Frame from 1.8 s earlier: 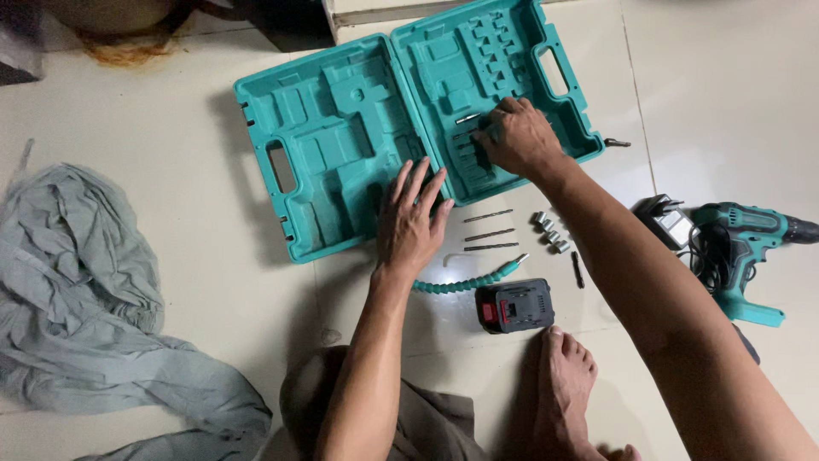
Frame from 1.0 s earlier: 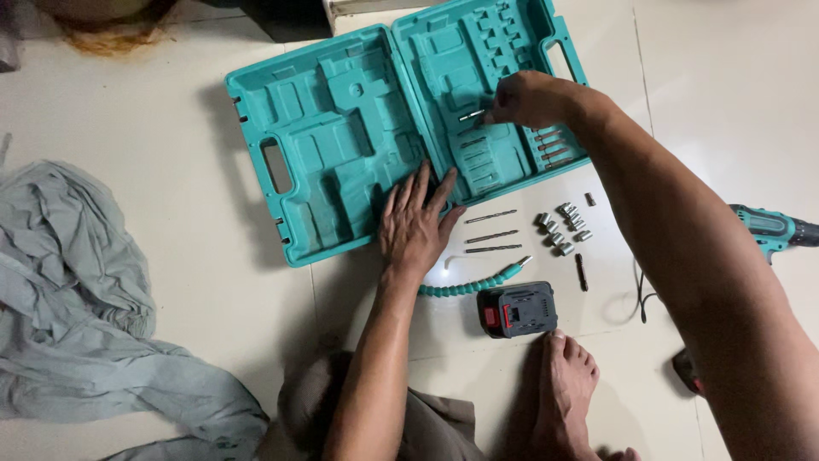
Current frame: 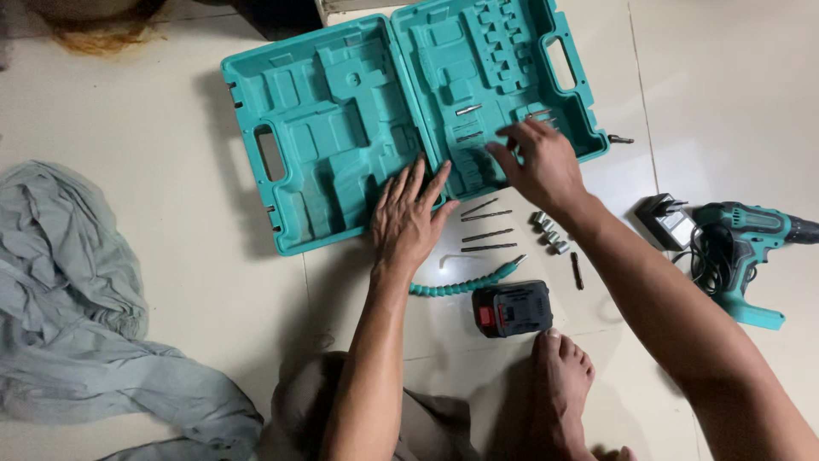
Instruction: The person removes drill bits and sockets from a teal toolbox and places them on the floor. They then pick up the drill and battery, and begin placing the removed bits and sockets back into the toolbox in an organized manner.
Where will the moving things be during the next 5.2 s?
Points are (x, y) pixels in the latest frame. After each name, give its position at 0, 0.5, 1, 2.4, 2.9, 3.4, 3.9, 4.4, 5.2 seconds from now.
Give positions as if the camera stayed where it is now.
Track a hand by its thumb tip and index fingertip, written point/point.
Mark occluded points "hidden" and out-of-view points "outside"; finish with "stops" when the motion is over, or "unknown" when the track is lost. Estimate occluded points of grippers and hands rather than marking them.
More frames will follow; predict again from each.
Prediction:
silver bit holder: (468, 109) (467, 111) (465, 113) (530, 202) (524, 195) (536, 206) (536, 206) (536, 206) hidden
left hand: (457, 201)/(447, 158) (458, 202)/(446, 158) (459, 205)/(447, 161) (503, 249)/(498, 212) (511, 265)/(506, 225) (512, 272)/(503, 230) (542, 344)/(554, 301) (535, 349)/(542, 307) (536, 214)/(516, 160)
right hand: (493, 150)/(502, 139) (457, 112)/(493, 93) (460, 107)/(478, 112) (542, 205)/(537, 198) (533, 198)/(528, 191) (623, 244)/(618, 227) (736, 393)/(736, 356) outside (551, 181)/(563, 170)

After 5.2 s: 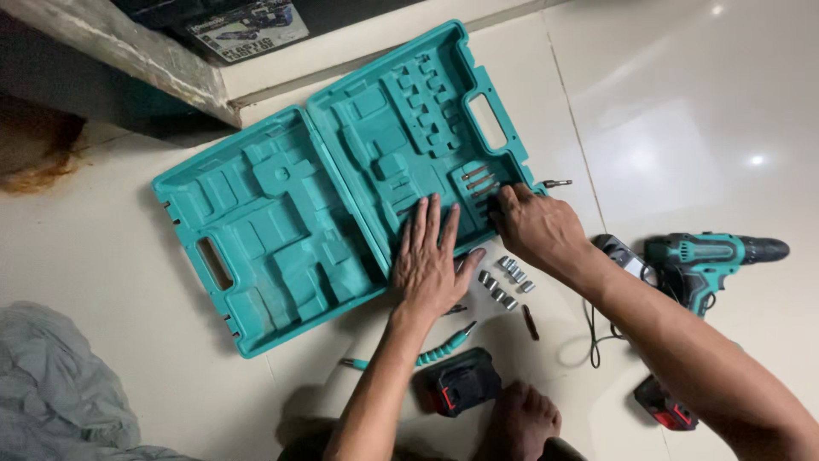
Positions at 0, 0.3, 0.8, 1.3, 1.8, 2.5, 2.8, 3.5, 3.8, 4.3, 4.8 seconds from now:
bronze screwdriver bit: hidden hidden (496, 218) (545, 276) (574, 225) (578, 227) stops
bronze screwdriver bit: (509, 202) (509, 202) (509, 202) (509, 202) (509, 202) (509, 202) (502, 206) (526, 201) (504, 202) (584, 205) hidden
right hand: (494, 215)/(507, 200) (492, 222)/(510, 203) (494, 221)/(497, 213) (561, 271)/(554, 266) (588, 219)/(583, 213) (529, 211)/(533, 202) (512, 199)/(508, 195) (540, 206)/(536, 196) (520, 194)/(524, 201) (599, 195)/(603, 201) (517, 199)/(515, 191)

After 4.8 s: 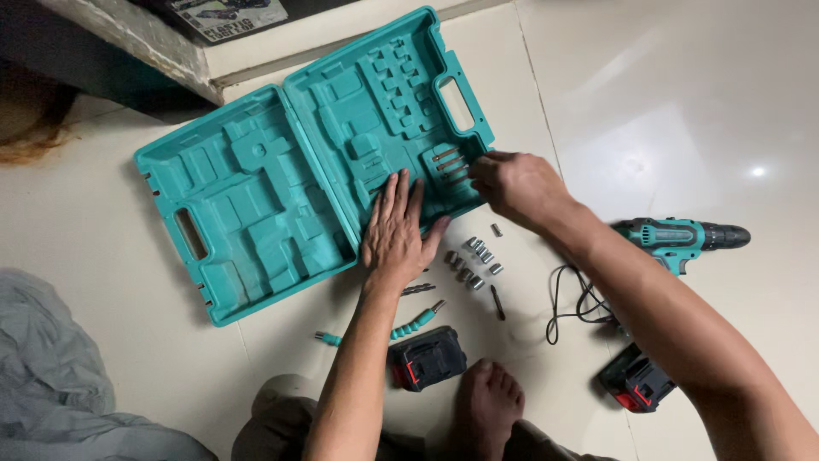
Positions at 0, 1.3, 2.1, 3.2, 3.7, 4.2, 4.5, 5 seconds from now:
bronze screwdriver bit: (461, 178) (524, 203) stops
bronze screwdriver bit: (454, 172) (454, 172) (454, 174) (525, 192) hidden hidden hidden hidden
bronze screwdriver bit: (449, 163) (449, 163) (449, 163) (449, 163) (448, 160) (448, 158) (447, 156) (458, 144)
right hand: (480, 179)/(478, 172) (523, 173)/(527, 166) (466, 170)/(460, 167) (542, 175)/(538, 169) (456, 170)/(458, 151) (458, 160)/(454, 158) (462, 155)/(460, 154) (452, 155)/(450, 152)

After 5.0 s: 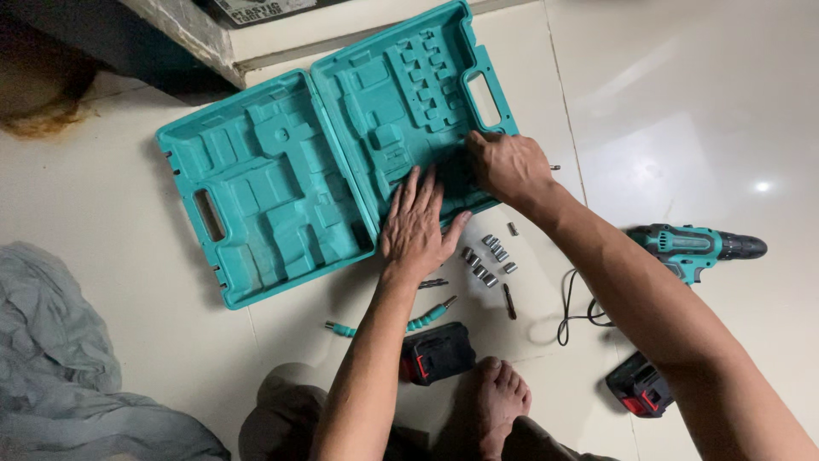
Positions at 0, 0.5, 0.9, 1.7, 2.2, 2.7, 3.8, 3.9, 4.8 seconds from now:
teal plastic tool case: (344, 154) (344, 154) (344, 154) (344, 154) (344, 154) (344, 154) (344, 154) (344, 154) (356, 68)
bronze screwdriver bit: (486, 138) (500, 124) (558, 177) (569, 171) hidden hidden hidden hidden (571, 148)
bronze screwdriver bit: (471, 148) (471, 148) (471, 148) (471, 148) (480, 145) (466, 147) (569, 145) hidden hidden
left hand: (467, 214)/(438, 177) (468, 213)/(443, 175) (474, 213)/(448, 172) (473, 212)/(448, 170) (472, 213)/(446, 183) (470, 213)/(445, 183) (390, 204)/(368, 174) (276, 204)/(234, 186) (204, 190)/(193, 173)
right hand: (477, 149)/(475, 147) (501, 135)/(493, 109) (557, 173)/(569, 174) (567, 175)/(576, 169) (493, 156)/(485, 146) (483, 159)/(461, 144) (552, 152)/(555, 131) (521, 126)/(537, 104) (526, 102)/(526, 74)

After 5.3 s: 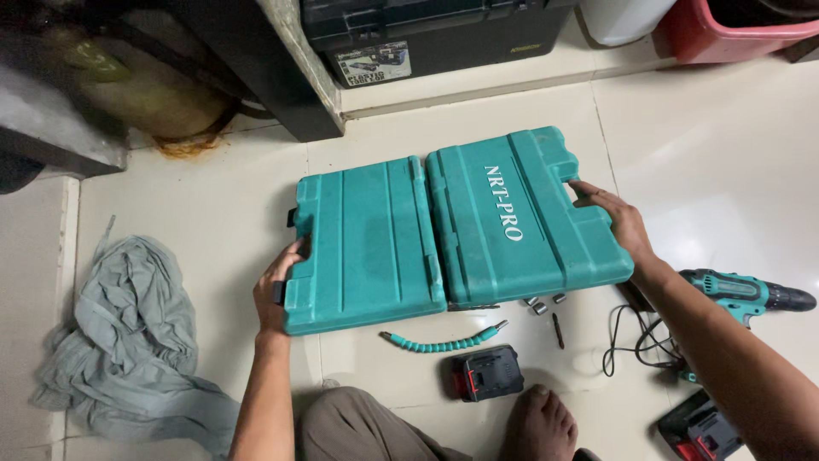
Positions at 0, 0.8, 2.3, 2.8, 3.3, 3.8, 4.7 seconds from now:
teal plastic tool case: (442, 230) (431, 207) (481, 245) stops
teal cordless drill: (732, 302) (732, 302) (732, 302) outside (770, 444) (693, 409) (693, 409)
black and red battery pack: (699, 429) (699, 429) (699, 429) (699, 429) (699, 429) (699, 429) outside
left hand: (301, 266)/(304, 261) (289, 223)/(297, 240) (469, 281)/(439, 242) (541, 422)/(552, 365) (515, 424)/(524, 376) (468, 335)/(449, 302) (470, 309)/(465, 288)
right hand: (577, 230)/(572, 206) (570, 147)/(569, 157) outside (740, 405)/(770, 366) (671, 440)/(680, 403) (684, 450)/(679, 399) (739, 456)/(794, 428)

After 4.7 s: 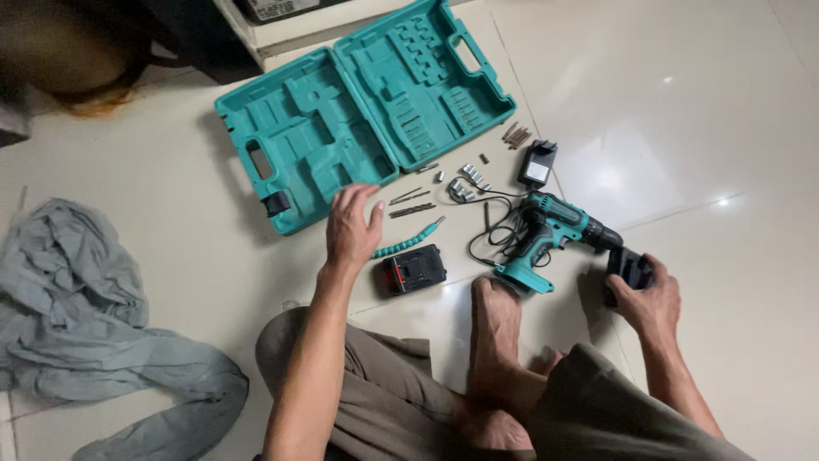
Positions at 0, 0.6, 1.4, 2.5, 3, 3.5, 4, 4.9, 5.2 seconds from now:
teal plastic tool case: (366, 111) (366, 111) (366, 111) (366, 111) (366, 111) (366, 111) (370, 110) (344, 108) (347, 104)
black and red battery pack: (412, 270) (420, 267) (435, 269) (412, 262) stops
black and red battery pack: (627, 277) (450, 231) (471, 234) (471, 234) (471, 234) (459, 233) (450, 231) (332, 146) (305, 139)
left hand: (381, 204)/(375, 187) (421, 295)/(417, 248) (438, 305)/(431, 252) (431, 276)/(390, 247) (327, 228)/(275, 199) (309, 204)/(265, 197) (302, 225)/(281, 212) (319, 206)/(293, 189) (303, 201)/(296, 189)
right hand: (608, 279)/(643, 251) (437, 252)/(462, 205) (704, 176)/(722, 145) (496, 295)/(499, 280) (583, 187)/(641, 156) (465, 254)/(458, 203) (439, 255)/(452, 199) (321, 122)/(348, 119) (300, 129)/(333, 110)

